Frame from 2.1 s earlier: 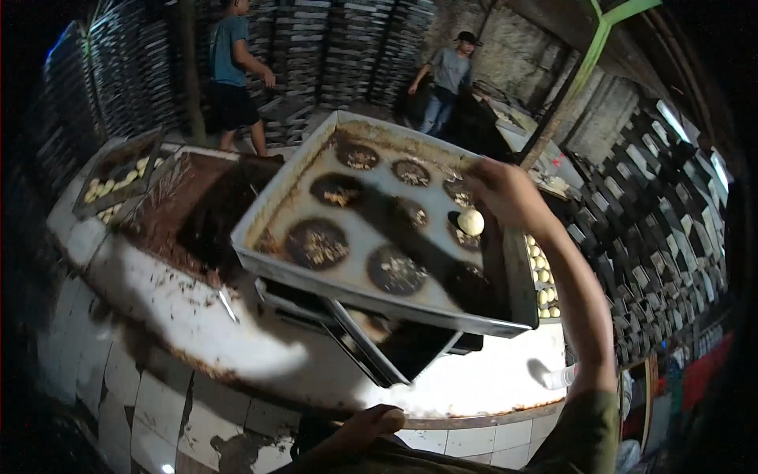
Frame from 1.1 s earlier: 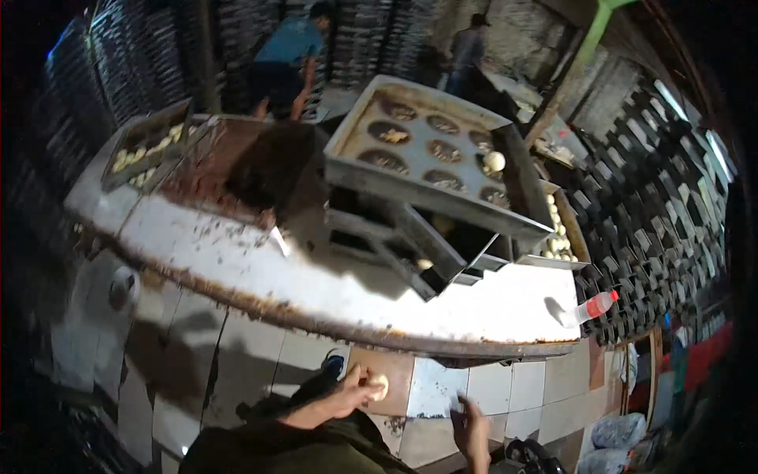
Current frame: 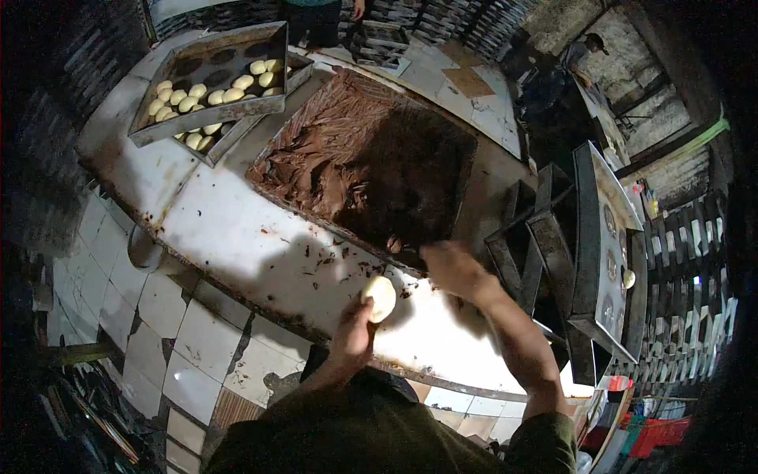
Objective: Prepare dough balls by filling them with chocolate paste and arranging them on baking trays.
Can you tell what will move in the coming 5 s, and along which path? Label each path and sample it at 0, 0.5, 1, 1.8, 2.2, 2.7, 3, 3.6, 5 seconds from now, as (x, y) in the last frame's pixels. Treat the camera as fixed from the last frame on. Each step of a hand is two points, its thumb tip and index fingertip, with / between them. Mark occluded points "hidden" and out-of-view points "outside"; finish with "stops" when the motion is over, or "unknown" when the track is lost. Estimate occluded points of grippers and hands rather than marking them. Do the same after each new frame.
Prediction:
metal spoon: (409, 249) (439, 278) (439, 299) stops
pale dough ball: (378, 299) (397, 348) (454, 414) (576, 375) (565, 367) (585, 396) (614, 309) stops
pale dough ball: hidden hidden hidden hidden hidden hidden hidden (592, 311) (426, 407)
left hand: (374, 304)/(379, 292) (392, 364)/(375, 321) (446, 407)/(452, 390) (565, 372)/(575, 359) (495, 406)/(492, 394) (479, 403)/(482, 394) (503, 415)/(508, 402) (478, 442)/(482, 439) (422, 407)/(423, 398)
right hand: (430, 262)/(425, 257) (445, 301)/(447, 283) (460, 429)/(459, 420) (573, 371)/(573, 365) (563, 363)/(563, 362) (580, 402)/(578, 396) (611, 317)/(610, 299) (595, 302)/(594, 303) (465, 438)/(469, 430)

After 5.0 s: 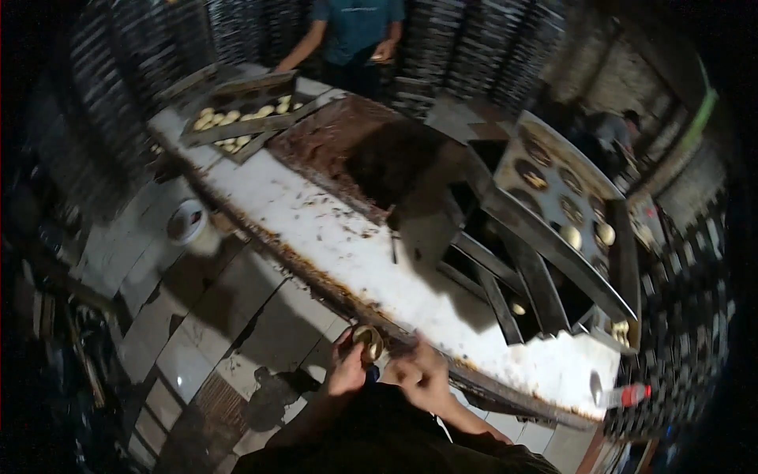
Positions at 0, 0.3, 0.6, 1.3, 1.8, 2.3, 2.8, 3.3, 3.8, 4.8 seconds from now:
metal spoon: (393, 243) (393, 237) (419, 243) (359, 211) (397, 233) stops
pale dough ball: (367, 344) (357, 293) (353, 257) (342, 203) (335, 268) (443, 363) (569, 378) (554, 377) (571, 352) (607, 276)
left hand: (362, 340)/(365, 331) (353, 299)/(362, 278) (356, 263)/(348, 245) (333, 204)/(344, 205) (332, 269)/(328, 239) (427, 345)/(446, 341) (567, 365)/(568, 362) (498, 390)/(505, 381) (398, 379)/(389, 382) (406, 402)/(401, 395)
right hand: (395, 374)/(401, 364) (403, 246)/(409, 241) (414, 263)/(425, 254) (370, 218)/(367, 214) (401, 252)/(403, 243) (446, 375)/(453, 355) (554, 399)/(559, 389) (552, 368)/(552, 368) (542, 397)/(542, 392) (432, 457)/(431, 462)

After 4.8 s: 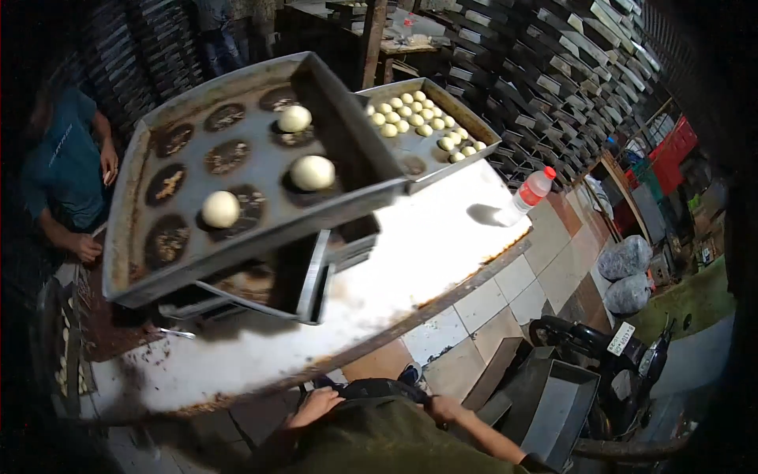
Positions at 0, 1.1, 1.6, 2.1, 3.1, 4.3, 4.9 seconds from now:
metal spoon: (172, 332) (172, 332) (172, 332) (172, 332) (138, 323) (178, 340) (178, 340)
pale dough ball: (457, 158) (457, 158) (387, 311) (313, 440) (189, 373) (238, 435) (335, 415)
left hand: (342, 401)/(333, 400) (405, 361)/(401, 357) (405, 370)/(407, 366) (303, 453)/(302, 442) (155, 393)/(154, 373) (231, 430)/(234, 403) (346, 413)/(350, 403)
right hand: (416, 408)/(424, 407) (521, 206)/(516, 221) (444, 166)/(451, 161) (336, 462)/(330, 459) (148, 328)/(142, 318) (233, 429)/(231, 418) (355, 420)/(351, 409)

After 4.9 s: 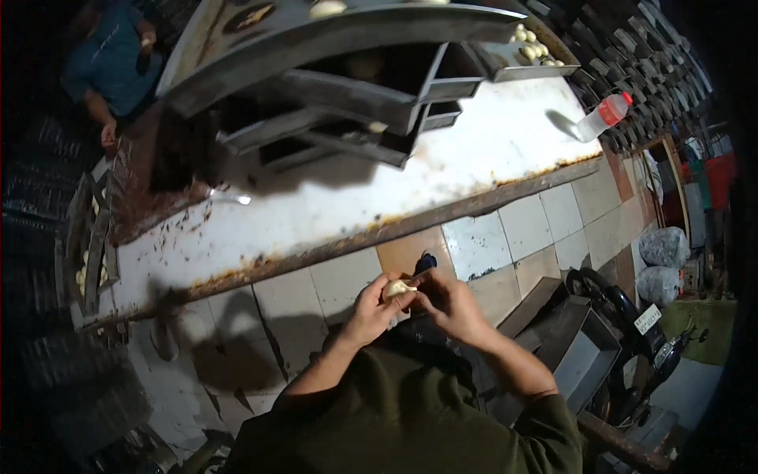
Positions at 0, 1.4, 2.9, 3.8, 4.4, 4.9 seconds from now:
metal spoon: (227, 197) (227, 197) (227, 197) hidden (216, 194) (211, 209)
pale dough ball: (398, 289) hidden outside stops
pale dough ball: hidden hidden (347, 332) (178, 243) (136, 234) (310, 249)
left hand: (408, 291)/(413, 281) (386, 293)/(386, 288) (379, 312)/(369, 299) (187, 245)/(198, 234) (144, 242)/(154, 219) (319, 236)/(334, 218)
right hand: (419, 299)/(417, 285) outside (408, 349)/(394, 342) (181, 189)/(186, 188) (234, 210)/(232, 198) (332, 275)/(330, 260)

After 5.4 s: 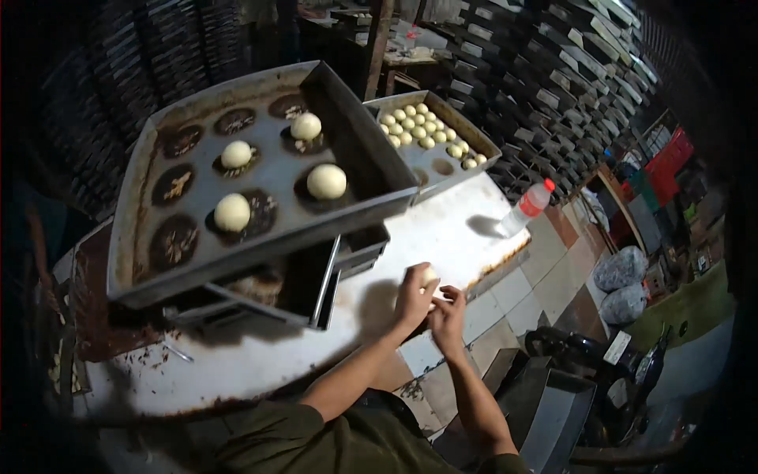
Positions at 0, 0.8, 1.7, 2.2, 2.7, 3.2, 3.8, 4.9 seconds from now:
metal spoon: (175, 350) (175, 350) (175, 350) (175, 350) (175, 350) (177, 316) hidden (173, 338)
pale dough ball: (428, 278) hidden (165, 239) stops
pale dough ball: (455, 150) (455, 150) (455, 150) (409, 297) (331, 470) (214, 439) (151, 390) (193, 430)
left hand: (432, 288)/(428, 270) (399, 334)/(392, 321) (365, 373)/(366, 364) (395, 364)/(390, 355) (330, 450)/(324, 440) (222, 438)/(206, 426) (152, 400)/(155, 387) (196, 421)/(192, 409)
right hand: (441, 308)/(437, 294) (452, 296)/(444, 287) (431, 60)/(436, 67) (451, 159)/(453, 155) (363, 464)/(351, 468) (185, 329)/(189, 313) (147, 328)/(150, 323) (199, 432)/(190, 424)

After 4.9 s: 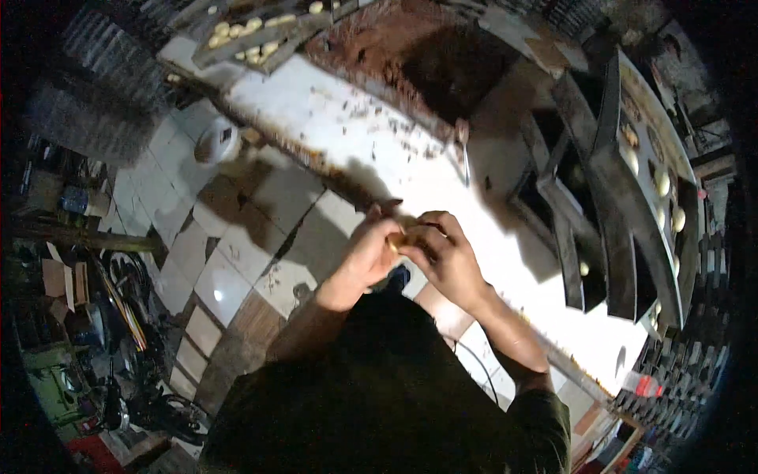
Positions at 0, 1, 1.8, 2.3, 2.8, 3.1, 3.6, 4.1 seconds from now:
metal spoon: (464, 156) (464, 156) (464, 156) (464, 156) (464, 156) (464, 156) (464, 156) (439, 138)
pale dough ball: (400, 238) (602, 353) (596, 382) (631, 125) stops
pale dough ball: (656, 322) (656, 322) hidden hidden hidden (650, 338) (418, 320) (428, 196)
left hand: (403, 231)/(413, 220) (589, 344)/(603, 332) (518, 342)/(532, 331) (538, 344)/(548, 336) (558, 357)/(561, 349) (559, 358)/(565, 348) (399, 316)/(409, 296) (426, 220)/(427, 200)
right hand: (412, 250)/(416, 236) (599, 349)/(599, 342) (591, 384)/(589, 369) (641, 126)/(645, 105) (645, 314)/(644, 315) (621, 331)/(627, 327) (433, 265)/(427, 264) (452, 145)/(450, 142)

